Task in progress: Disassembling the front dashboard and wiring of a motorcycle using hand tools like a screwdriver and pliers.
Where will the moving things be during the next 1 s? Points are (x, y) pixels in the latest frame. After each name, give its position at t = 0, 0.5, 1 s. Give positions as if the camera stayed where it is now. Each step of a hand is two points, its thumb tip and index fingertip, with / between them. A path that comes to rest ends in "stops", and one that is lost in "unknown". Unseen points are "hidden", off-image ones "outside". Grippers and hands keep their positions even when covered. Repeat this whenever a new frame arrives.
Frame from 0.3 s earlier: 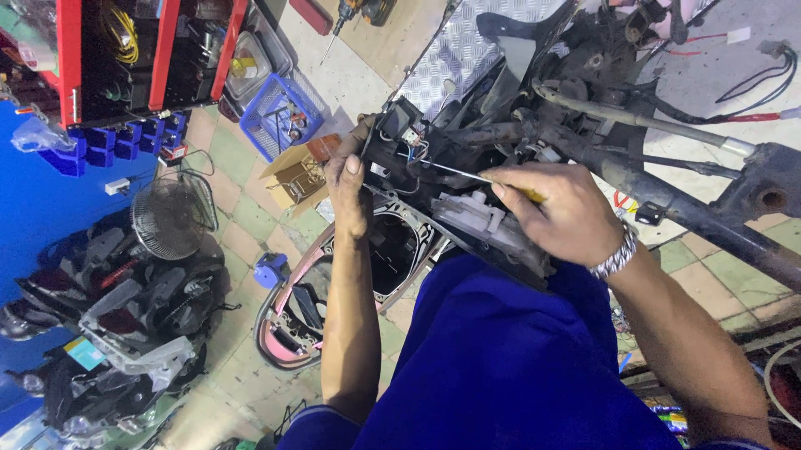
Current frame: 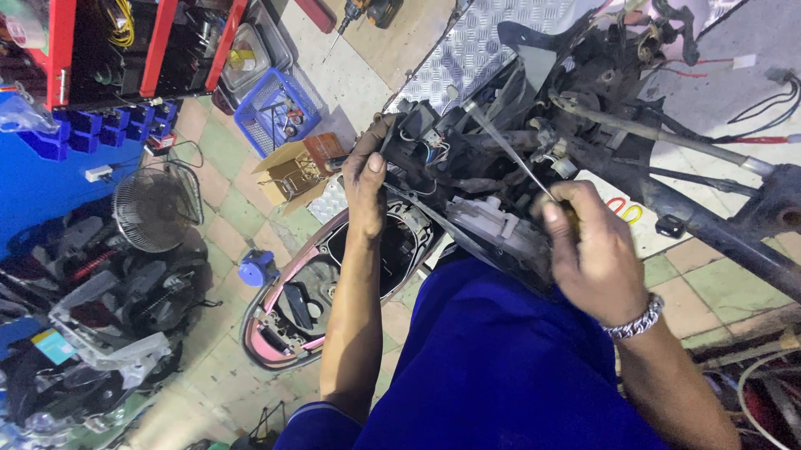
yellow-handled screwdriver: (531, 174) (448, 121) (402, 76)
right hand: (543, 204)/(532, 196) (407, 145)/(412, 127) (418, 145)/(407, 104)

